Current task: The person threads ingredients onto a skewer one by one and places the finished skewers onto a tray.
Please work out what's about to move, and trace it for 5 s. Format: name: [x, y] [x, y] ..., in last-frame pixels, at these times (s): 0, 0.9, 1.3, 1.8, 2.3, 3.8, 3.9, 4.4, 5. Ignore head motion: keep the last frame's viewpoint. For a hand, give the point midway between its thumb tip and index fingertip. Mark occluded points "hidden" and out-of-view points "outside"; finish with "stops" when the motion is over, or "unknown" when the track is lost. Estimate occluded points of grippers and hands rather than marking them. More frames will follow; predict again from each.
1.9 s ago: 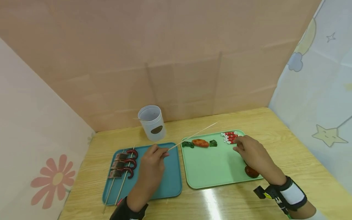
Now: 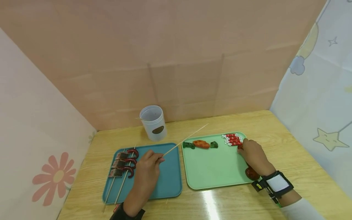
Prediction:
wooden skewer: [178, 145] [184, 148] [185, 148] [184, 148] [185, 147] [186, 146] [183, 146] [179, 145] [182, 147]
brown-orange toy mushroom: [240, 147] [220, 131] [217, 132] [219, 128] [219, 128] [177, 150] [174, 150] stops
brown-orange toy mushroom: [250, 161] [250, 161] [250, 161] [250, 161] [250, 161] [250, 161] [247, 159] [236, 149] [223, 139]
right hand: [245, 152] [226, 130] [223, 134] [224, 132] [223, 132] [209, 154] [227, 157] [251, 164] [228, 137]

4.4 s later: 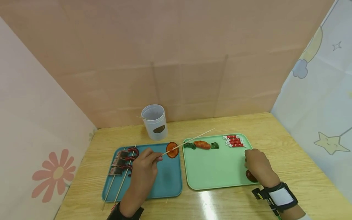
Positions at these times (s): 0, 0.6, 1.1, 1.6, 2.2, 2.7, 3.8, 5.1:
brown-orange toy mushroom: [172, 150] [174, 151] [175, 153] [175, 154] [175, 154] [178, 153] [165, 150] [170, 153]
brown-orange toy mushroom: [238, 151] [225, 140] [222, 136] [219, 136] [220, 135] [216, 136] [177, 144] [184, 150]
brown-orange toy mushroom: [251, 176] [251, 176] [251, 176] [251, 176] [251, 176] hidden [250, 173] [226, 148]
left hand: [164, 158] [164, 158] [165, 160] [166, 161] [165, 160] [169, 160] [156, 156] [161, 159]
right hand: [251, 165] [230, 139] [227, 132] [224, 132] [225, 132] [221, 134] [253, 177] [230, 149]

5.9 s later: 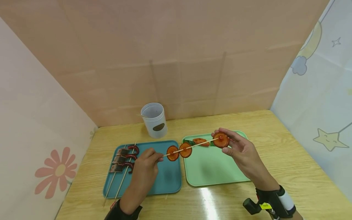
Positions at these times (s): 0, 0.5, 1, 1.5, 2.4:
brown-orange toy mushroom: [221, 140] [218, 141] [218, 143] [210, 145] hidden
right hand: [224, 140] [223, 140] [221, 143] [213, 147] unknown

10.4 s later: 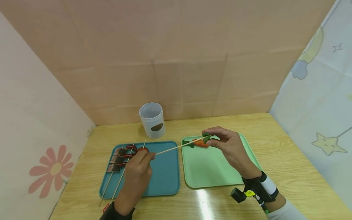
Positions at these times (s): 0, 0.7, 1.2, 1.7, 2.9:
wooden skewer: [176, 148] [175, 150] [188, 146] [169, 145] [173, 149]
green toy vegetable piece: [206, 137] [199, 145] [181, 148] [164, 148] [167, 152]
orange toy chicken wing: [200, 144] [200, 144] [198, 143] [197, 143] [208, 126]
left hand: [153, 156] [154, 156] [162, 152] [148, 155] [152, 159]
right hand: [209, 138] [200, 145] [182, 149] [198, 146] [210, 123]

